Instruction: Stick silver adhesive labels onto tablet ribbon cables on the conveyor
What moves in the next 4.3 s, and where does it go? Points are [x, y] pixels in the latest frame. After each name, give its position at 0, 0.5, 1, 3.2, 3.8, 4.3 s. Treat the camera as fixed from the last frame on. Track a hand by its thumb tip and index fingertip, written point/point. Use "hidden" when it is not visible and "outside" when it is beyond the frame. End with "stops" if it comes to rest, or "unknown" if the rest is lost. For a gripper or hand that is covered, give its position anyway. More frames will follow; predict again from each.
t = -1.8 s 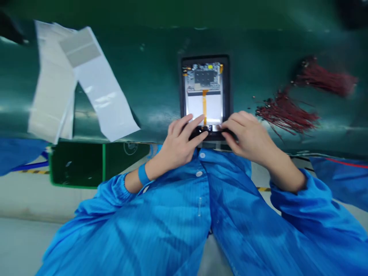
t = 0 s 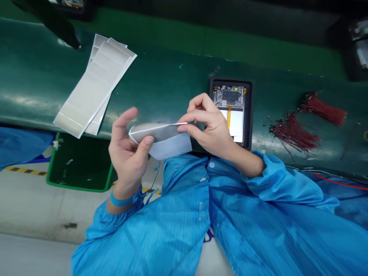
white label backing sheet: [162, 140] [167, 136] [168, 137] [151, 115] stops
silver adhesive label: hidden hidden hidden [229, 139] [220, 137] [221, 137]
left hand: [155, 136]/[137, 115] [157, 126]/[152, 130] [159, 126]/[155, 130] [173, 139]/[162, 114] [212, 150]/[215, 130] [214, 148]/[220, 127]
right hand: [175, 125]/[177, 126] [190, 122]/[179, 116] [183, 122]/[180, 113] [236, 135]/[238, 138] [229, 137]/[229, 139] [229, 138]/[228, 139]

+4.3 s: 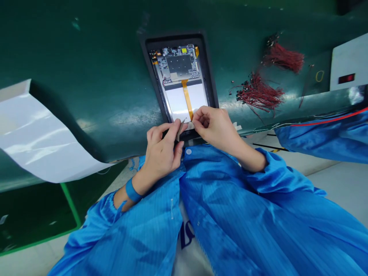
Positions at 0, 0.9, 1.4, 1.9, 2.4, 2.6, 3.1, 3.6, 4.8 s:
open tablet in black foam tray: [181, 86] [181, 86] [194, 86] [205, 24] outside outside outside [202, 91] [213, 88]
white label backing sheet: [43, 138] [43, 138] [43, 138] [25, 129] [40, 119] [10, 114] outside stops
right hand: [197, 124]/[195, 126] [203, 133]/[196, 122] [199, 138]/[196, 131] [192, 83]/[190, 81] outside outside [193, 27]/[181, 26] [184, 147]/[182, 147] [185, 145]/[182, 147]

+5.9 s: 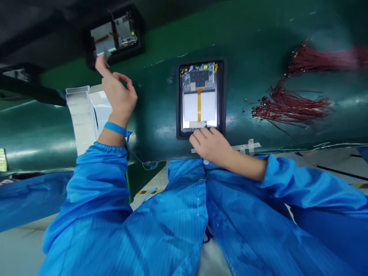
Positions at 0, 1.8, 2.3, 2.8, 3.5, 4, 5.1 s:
open tablet in black foam tray: [201, 99] outside stops
open tablet in black foam tray: [113, 36] [194, 119] stops
silver adhesive label: [105, 57] [152, 135] [155, 134] [157, 133] [193, 137] [194, 144] [194, 144]
left hand: [133, 83]/[100, 57] [180, 153]/[158, 134] unknown
right hand: [196, 137]/[195, 140] [200, 80]/[196, 79] [215, 133]/[213, 135] [272, 114]/[267, 114] [194, 138]/[201, 141] [197, 144]/[200, 147] [197, 143]/[201, 145]

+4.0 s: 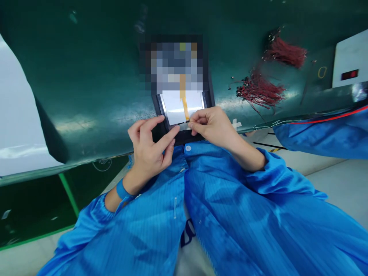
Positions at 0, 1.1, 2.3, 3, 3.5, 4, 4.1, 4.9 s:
left hand: [170, 141]/[178, 129] [175, 140]/[167, 115] [176, 139]/[179, 128] [172, 143]/[180, 129] [181, 133]/[192, 120] [216, 107]/[218, 103] [226, 103]/[224, 101] [187, 126]/[186, 124]
right hand: [187, 126]/[190, 130] [189, 124]/[194, 126] [190, 122]/[190, 123] [197, 138]/[187, 128] [236, 80]/[232, 79] [236, 83]/[226, 86] [239, 88]/[224, 90] [205, 126]/[206, 130]

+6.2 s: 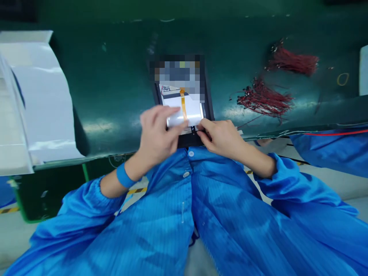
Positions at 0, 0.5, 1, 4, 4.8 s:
open tablet in black foam tray: [183, 100] [183, 100] [187, 98] outside outside
open tablet in black foam tray: hidden outside outside [168, 108] [188, 102]
left hand: [176, 126]/[184, 120] [148, 68]/[147, 68] [159, 56]/[155, 68] [149, 65]/[153, 56] [207, 115]/[202, 116]
right hand: [200, 133]/[200, 131] [201, 133]/[201, 135] [201, 133]/[201, 136] [279, 95]/[270, 98] [207, 111]/[202, 114]

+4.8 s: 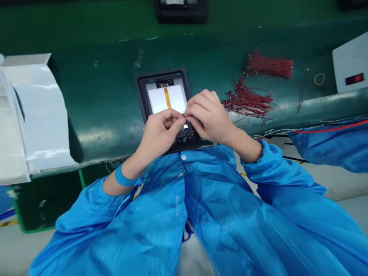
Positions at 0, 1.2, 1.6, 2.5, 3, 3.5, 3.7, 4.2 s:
open tablet in black foam tray: [170, 110] [133, 126] [149, 118] [167, 119] stops
left hand: [187, 120]/[185, 122] [105, 137]/[101, 150] [121, 143]/[117, 138] [156, 153]/[159, 148] [169, 159]/[176, 156] [174, 159]/[181, 156] [178, 159]/[183, 157] [171, 158]/[177, 153]
right hand: [186, 117]/[185, 119] [177, 103]/[173, 104] [199, 130]/[200, 133] [185, 153]/[186, 156] [185, 155]/[186, 158] [184, 153]/[183, 155] [185, 152]/[182, 151] [189, 155]/[190, 152]

